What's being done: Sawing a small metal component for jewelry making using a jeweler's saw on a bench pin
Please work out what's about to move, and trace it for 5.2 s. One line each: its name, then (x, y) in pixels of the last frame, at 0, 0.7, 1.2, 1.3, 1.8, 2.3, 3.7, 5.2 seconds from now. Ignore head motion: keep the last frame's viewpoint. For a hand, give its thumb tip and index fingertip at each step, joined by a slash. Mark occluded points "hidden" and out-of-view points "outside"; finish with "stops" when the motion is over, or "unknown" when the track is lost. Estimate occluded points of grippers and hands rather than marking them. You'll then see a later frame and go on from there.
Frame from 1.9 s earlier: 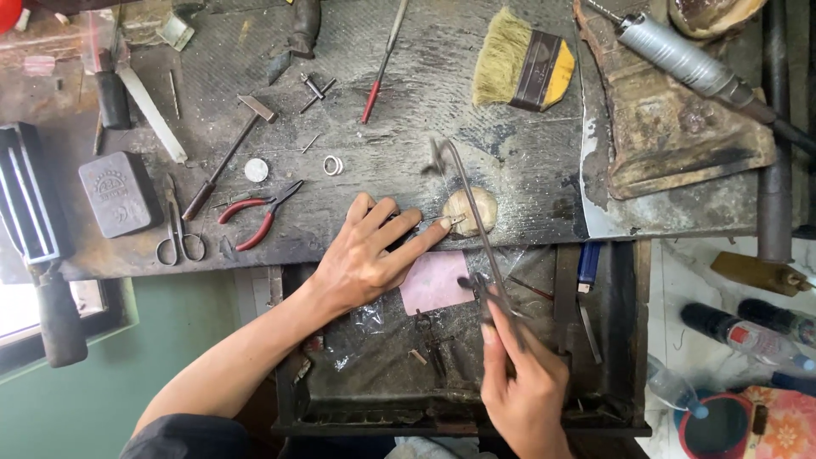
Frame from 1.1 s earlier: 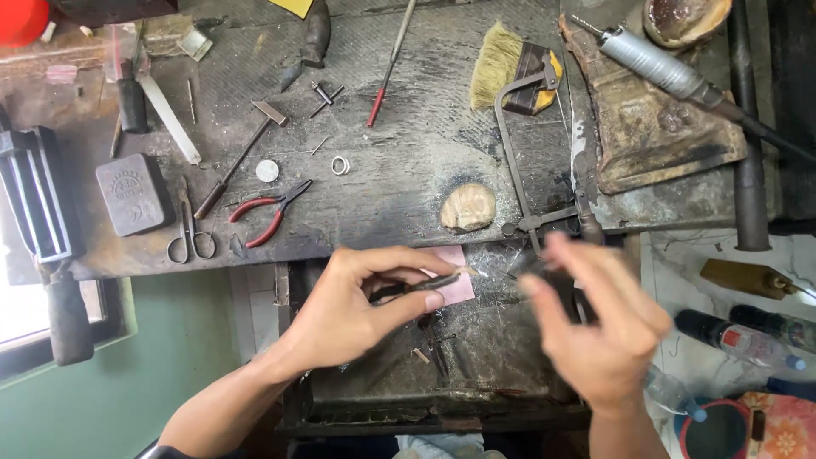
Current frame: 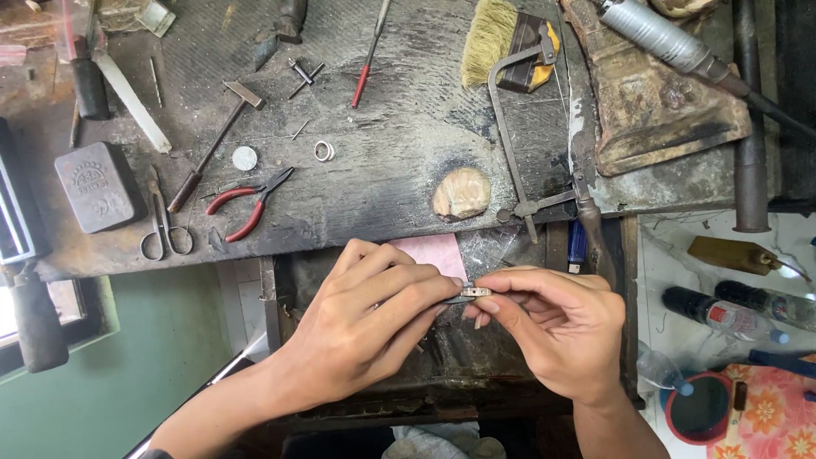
jeweler's saw: (516, 176) (516, 173) (517, 186) (478, 197) (486, 193) (485, 205) (474, 219) (464, 200)
black-handled pliers: (440, 301) (398, 207) (400, 214) (400, 215) (399, 219) stops
small curved metal piece: (476, 292) (449, 193) (453, 200) stops
left hand: (440, 304)/(454, 286) (428, 214)/(433, 197) (426, 227)/(440, 201) (425, 231)/(439, 202) (421, 226)/(439, 201) (418, 225)/(438, 200) (414, 221)/(435, 202) (410, 217)/(437, 202)
right hand: (480, 300)/(482, 287) (584, 236)/(613, 215) (513, 300)/(516, 261) (485, 288)/(490, 261) (479, 279)/(481, 252) (484, 294)/(488, 268) (483, 309)/(489, 281) (472, 288)/(475, 261)

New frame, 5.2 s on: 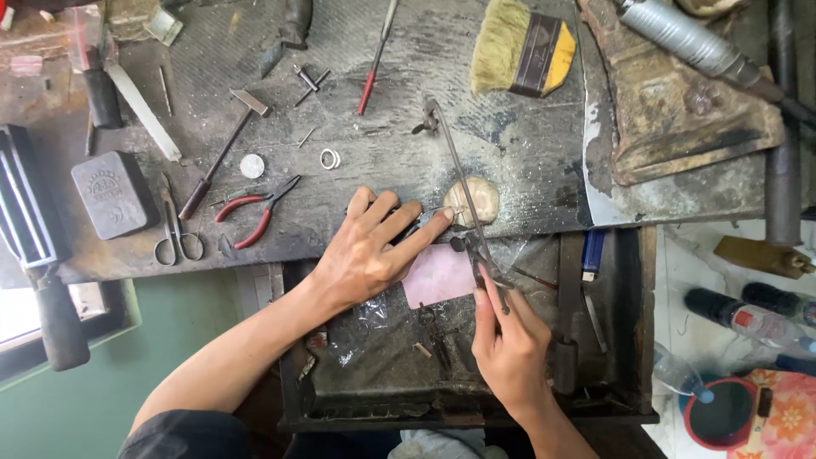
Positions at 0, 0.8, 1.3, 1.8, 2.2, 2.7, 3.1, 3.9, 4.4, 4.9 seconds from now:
jeweler's saw: (472, 207) (486, 243) (473, 216) (475, 237) (484, 241) (470, 195) (482, 219) (479, 211) (567, 195) (528, 182)
black-handled pliers: (405, 231) (404, 230) (406, 231) (404, 230) (404, 230) (404, 230) (405, 230) (406, 232) (401, 225) (396, 301)
small curved metal piece: (455, 210) (456, 209) (457, 210) (455, 209) (456, 208) (455, 208) (455, 208) (458, 210) (456, 209) (461, 293)
left hand: (415, 224)/(443, 210) (413, 224)/(441, 210) (419, 227)/(443, 211) (415, 223)/(442, 211) (414, 222)/(440, 210) (415, 225)/(441, 209) (415, 225)/(441, 208) (419, 227)/(443, 210) (422, 231)/(440, 213) (436, 310)/(453, 298)
right hand: (479, 296)/(482, 268) (501, 340)/(501, 307) (482, 300)/(483, 273) (491, 333)/(494, 318) (496, 332)/(501, 313) (477, 289)/(479, 262) (491, 319)/(493, 287) (485, 307)/(487, 278) (580, 285)/(592, 257) (493, 300)/(511, 271)

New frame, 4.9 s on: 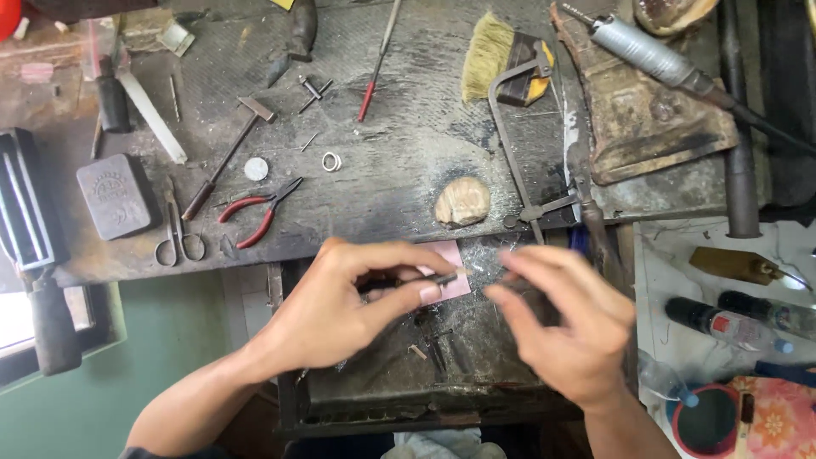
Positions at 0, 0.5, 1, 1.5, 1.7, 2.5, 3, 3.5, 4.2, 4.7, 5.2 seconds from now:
black-handled pliers: (402, 282) (403, 294) (415, 277) (416, 276) (415, 275) (409, 271) (411, 275) (416, 281) (405, 271) (327, 211) (312, 218)
small curved metal piece: (462, 273) (471, 287) (479, 281) (478, 283) (476, 282) (469, 284) (467, 287) (466, 288) (452, 268) (440, 262) (425, 272)
left hand: (439, 289)/(454, 278) (442, 307)/(458, 290) (463, 300)/(455, 234) (460, 297)/(453, 235) (459, 296)/(451, 234) (454, 287)/(440, 230) (454, 284)/(439, 240) (452, 285)/(444, 253) (439, 272)/(425, 229) (350, 203)/(350, 186) (427, 301)/(417, 247)
right hand: (489, 284)/(506, 256) (471, 287)/(478, 278) (486, 278)/(496, 272) (485, 283)/(496, 274) (484, 284)/(495, 274) (477, 283)/(487, 275) (479, 278)/(485, 272) (480, 272)/(484, 271) (455, 274)/(461, 263) (452, 259)/(448, 262) (435, 271)/(433, 265)

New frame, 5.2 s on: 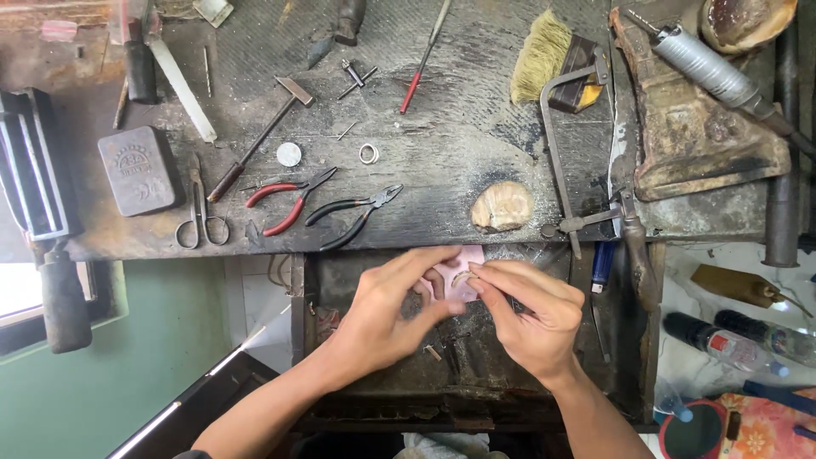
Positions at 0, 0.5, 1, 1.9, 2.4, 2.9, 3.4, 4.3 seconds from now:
jeweler's saw: (562, 191) (562, 191) (584, 195) (490, 273) (547, 269) (590, 258) (595, 255) (625, 194)
black-handled pliers: (354, 213) (354, 213) (354, 213) (354, 213) (354, 213) (354, 213) (363, 208) (423, 252)
small curved metal piece: (462, 277) (420, 226) (420, 226) (420, 226) (420, 226) (420, 226) (420, 226) hidden
white wax stick: (182, 91) (182, 91) (182, 91) (423, 282) (265, 132) (229, 112) stops
left hand: (465, 308)/(460, 252) (413, 227)/(411, 196) (196, 106)/(169, 113) (405, 302)/(424, 277) (271, 177)/(259, 143) (330, 168)/(292, 225) (380, 207)/(373, 188) (460, 259)/(460, 264)
right hand: (475, 277)/(474, 271) (624, 233)/(648, 226) (627, 248)/(648, 231) (478, 333)/(493, 306) (511, 330)/(525, 308) (539, 323)/(558, 299) (540, 324)/(560, 299) (501, 292)/(531, 271)

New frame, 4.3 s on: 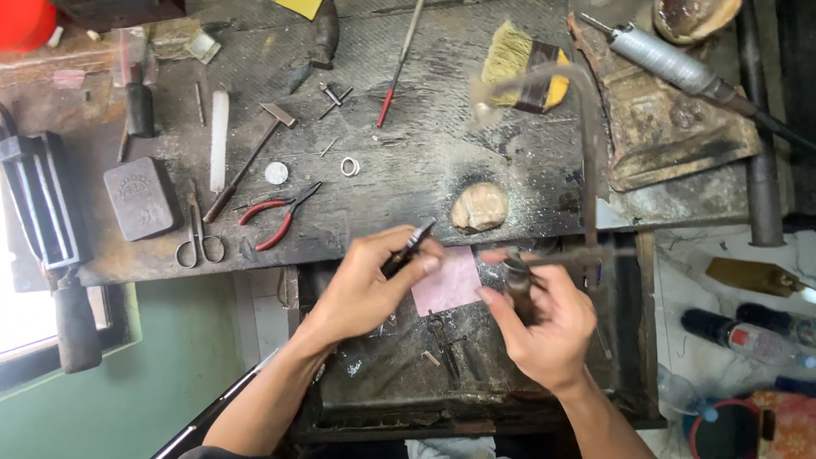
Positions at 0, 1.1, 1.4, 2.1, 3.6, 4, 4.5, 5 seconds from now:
jeweler's saw: (590, 185) (655, 159) (654, 157) (659, 159) (497, 240) (478, 229) (479, 226) (490, 227)
black-handled pliers: (402, 255) (445, 276) (448, 273) (443, 265) (420, 228) stops
small curved metal piece: hidden (500, 281) (499, 281) (496, 278) (470, 213) stops
left hand: (438, 259)/(440, 264) (444, 293)/(490, 256) (440, 285)/(486, 255) (449, 287)/(486, 249) (435, 236)/(458, 212) (431, 233)/(458, 211) (440, 236)/(458, 214) (434, 226)/(458, 210)
right hand: (482, 289)/(508, 267) (505, 285)/(534, 260) (503, 285)/(532, 259) (502, 283)/(533, 260) (500, 323)/(498, 302) (502, 298)/(501, 275) stops

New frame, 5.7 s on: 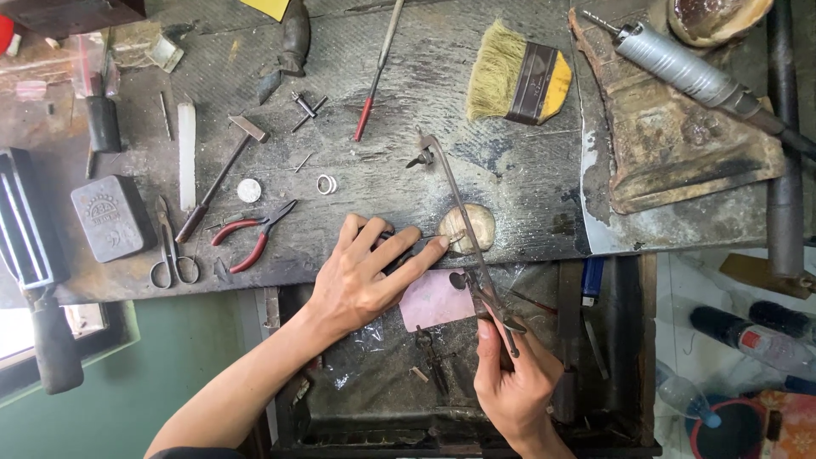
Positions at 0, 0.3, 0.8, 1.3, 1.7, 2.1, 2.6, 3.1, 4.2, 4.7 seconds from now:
jeweler's saw: (477, 249) (476, 250) (463, 250) (461, 248) (462, 248) (458, 248) (458, 249) (477, 291) (458, 235) (455, 233)
right hand: (486, 328)/(489, 311) (487, 326)/(487, 310) (478, 325)/(487, 302) (478, 321)/(485, 299) (477, 321)/(485, 299) (480, 322)/(481, 298) (481, 327)/(484, 305) (493, 367)/(502, 347) (482, 321)/(487, 297) (477, 317)/(481, 293)

